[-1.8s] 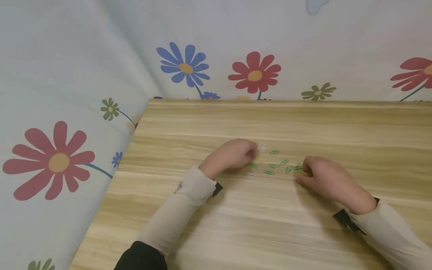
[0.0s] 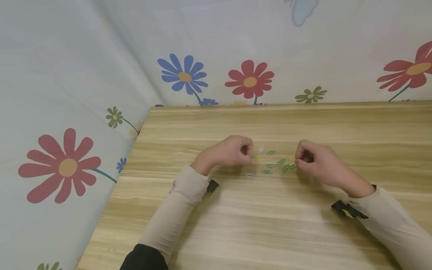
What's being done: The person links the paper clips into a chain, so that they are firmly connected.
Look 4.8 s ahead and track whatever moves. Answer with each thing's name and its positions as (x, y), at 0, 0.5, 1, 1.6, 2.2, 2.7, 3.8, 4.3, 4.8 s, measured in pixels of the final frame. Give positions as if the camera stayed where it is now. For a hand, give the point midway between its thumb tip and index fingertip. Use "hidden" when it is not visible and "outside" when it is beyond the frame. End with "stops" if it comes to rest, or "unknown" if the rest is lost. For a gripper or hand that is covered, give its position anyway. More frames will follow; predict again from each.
yellow paper clip: (296, 160) (284, 132) (286, 104) (278, 108) (278, 109) (275, 114) (278, 118) hidden hidden
green paper clip: (254, 157) (265, 131) (274, 106) (275, 106) (277, 107) (272, 108) (272, 110) (275, 106) (281, 102)
left hand: (242, 157) (258, 131) (264, 104) (266, 103) (267, 103) (265, 100) (266, 101) (256, 122) (240, 149)
right hand: (291, 161) (279, 129) (283, 101) (276, 102) (269, 113) (267, 116) (272, 119) (274, 116) (279, 113)

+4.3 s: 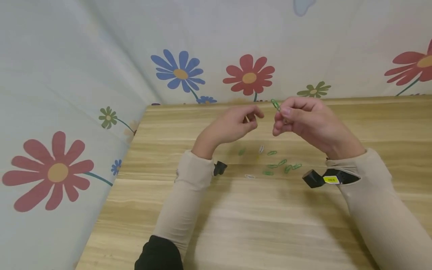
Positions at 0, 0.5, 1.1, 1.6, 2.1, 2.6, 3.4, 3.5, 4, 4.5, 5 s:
yellow paper clip: hidden hidden hidden hidden hidden hidden (254, 132) (269, 137) (272, 138) (279, 130) (295, 120)
green paper clip: (275, 104) (282, 100) (276, 108) (272, 107) (267, 113) (270, 111) (258, 123) (265, 128) (267, 128) (279, 120) (291, 112)
green paper clip: (242, 151) (244, 150) (244, 141) (258, 110) (262, 113) (260, 110) (259, 115) (261, 119) (264, 118) (266, 111) (284, 97)
left hand: (256, 121) (239, 149) (236, 140) (246, 113) (248, 116) (246, 113) (247, 111) (249, 112) (253, 115) (252, 108) (258, 129)
right hand: (275, 115) (281, 111) (277, 116) (272, 115) (268, 119) (273, 116) (254, 120) (254, 120) (260, 127) (265, 121) (282, 110)

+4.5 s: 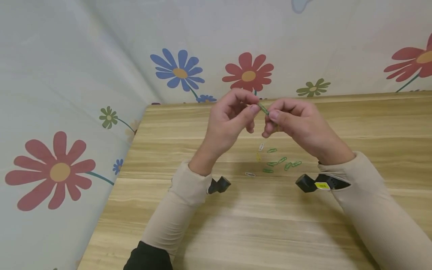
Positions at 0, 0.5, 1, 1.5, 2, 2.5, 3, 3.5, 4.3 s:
yellow paper clip: (277, 127) (294, 118) (304, 113) (302, 114) (298, 115) (294, 117) (295, 120) (290, 125) (288, 128)
green paper clip: (277, 118) (289, 110) (300, 105) (298, 106) (296, 109) hidden hidden hidden hidden
green paper clip: (264, 110) (281, 95) (295, 87) (292, 90) (289, 92) (283, 99) (280, 103) (273, 109) (271, 113)
white paper clip: (261, 147) (261, 147) (261, 147) (260, 147) hidden hidden hidden (260, 114) (259, 117)
left hand: (251, 107) (257, 127) (257, 144) (253, 146) (245, 143) (244, 143) (250, 132) (255, 116) (256, 117)
right hand: (264, 119) (280, 108) (291, 103) (289, 104) (287, 106) (282, 110) (280, 110) (274, 114) (272, 116)

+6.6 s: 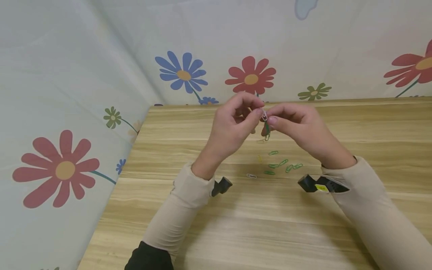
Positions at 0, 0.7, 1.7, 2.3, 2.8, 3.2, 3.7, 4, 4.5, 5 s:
yellow paper clip: (266, 143) (268, 146) (295, 132) (298, 136) (302, 135) (295, 138) (289, 143) (287, 143) (289, 147) (288, 147)
green paper clip: (267, 137) (274, 140) (296, 125) (300, 127) (306, 127) (298, 131) (292, 136) (291, 136) (290, 139) (288, 139)
green paper clip: (267, 127) (275, 133) (297, 118) (301, 120) (307, 121) (300, 125) hidden hidden hidden hidden
white paper clip: (265, 116) (270, 118) (292, 99) (294, 99) (296, 102) (286, 108) (278, 117) (277, 117) (276, 118) (274, 120)
green paper clip: (273, 153) (273, 153) (273, 153) (275, 153) (270, 136) (275, 123) (275, 120) (276, 120) (274, 117) (271, 112)
left hand: (256, 111) (260, 113) (266, 144) (266, 151) (267, 131) (266, 112) (262, 108) (262, 109) (259, 106) (254, 103)
right hand: (258, 121) (267, 128) (290, 113) (294, 113) (296, 114) (287, 118) (278, 126) stops

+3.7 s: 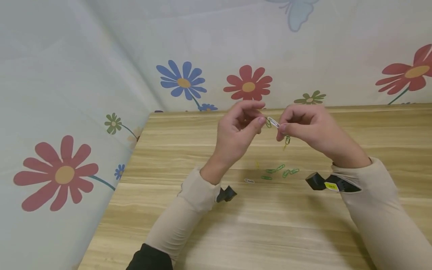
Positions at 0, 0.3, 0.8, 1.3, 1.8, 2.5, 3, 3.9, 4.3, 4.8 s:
yellow paper clip: (285, 147) (283, 147) (284, 150) (283, 151) (266, 150) (261, 154) (285, 150) (290, 148) stops
green paper clip: (288, 140) (287, 140) (285, 142) (283, 143) (266, 143) (267, 150) (287, 145) (294, 143) stops
green paper clip: hidden hidden hidden hidden (266, 137) (273, 144) (291, 139) (299, 138) stops
white paper clip: (273, 121) (273, 121) (272, 123) (269, 124) (268, 130) (272, 135) (291, 132) (301, 132) stops
green paper clip: (268, 123) (268, 123) (266, 120) (264, 115) (269, 119) (269, 123) (281, 117) (302, 116) stops
green paper clip: (271, 171) (271, 171) (271, 171) (271, 171) (271, 171) (271, 171) (271, 171) (275, 170) (276, 168) (285, 149)
left hand: (258, 114) (258, 114) (255, 111) (251, 108) (257, 113) (259, 116) (271, 133) (265, 172) (266, 170) (279, 150)
right hand: (274, 130) (274, 130) (273, 131) (271, 132) (263, 131) (264, 133) (280, 126) (291, 125) stops

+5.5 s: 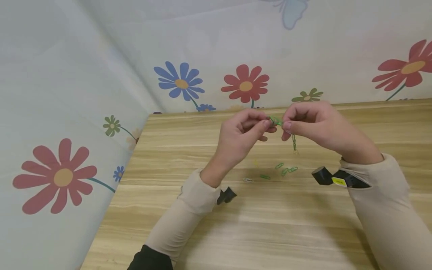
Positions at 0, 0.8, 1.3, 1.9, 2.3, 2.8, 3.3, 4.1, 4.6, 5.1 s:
yellow paper clip: (296, 153) (288, 155) (254, 157) (267, 155) (288, 151) (296, 148) (294, 150) (282, 154) (280, 156) (278, 160)
green paper clip: (295, 147) (288, 149) (257, 151) (271, 150) (289, 145) (298, 142) (295, 142) (285, 148) (282, 150) (278, 153)
green paper clip: (294, 140) (289, 142) (260, 145) (275, 144) (290, 138) (299, 134) (296, 135) (287, 141) (284, 143) (280, 146)
white paper clip: hidden hidden (264, 138) (276, 136) (291, 131) (300, 125) (297, 127) hidden hidden hidden
green paper clip: (278, 123) (275, 126) (269, 129) hidden hidden hidden hidden hidden hidden hidden
green paper clip: (273, 121) (267, 120) (269, 124) (268, 120) (277, 112) (286, 107) (283, 110) (273, 119) (267, 123) (266, 124)
yellow paper clip: (257, 164) (257, 164) (257, 164) (257, 164) (257, 164) (257, 164) (256, 160) (261, 119) (258, 118) (259, 114)
left hand: (263, 123) (256, 119) (257, 123) (258, 120) (260, 131) (251, 159) (247, 158) (254, 122) stops
right hand: (278, 128) (276, 132) (262, 126) (266, 129) (278, 122) (287, 118) (285, 120) (274, 127) (271, 130) (266, 132)

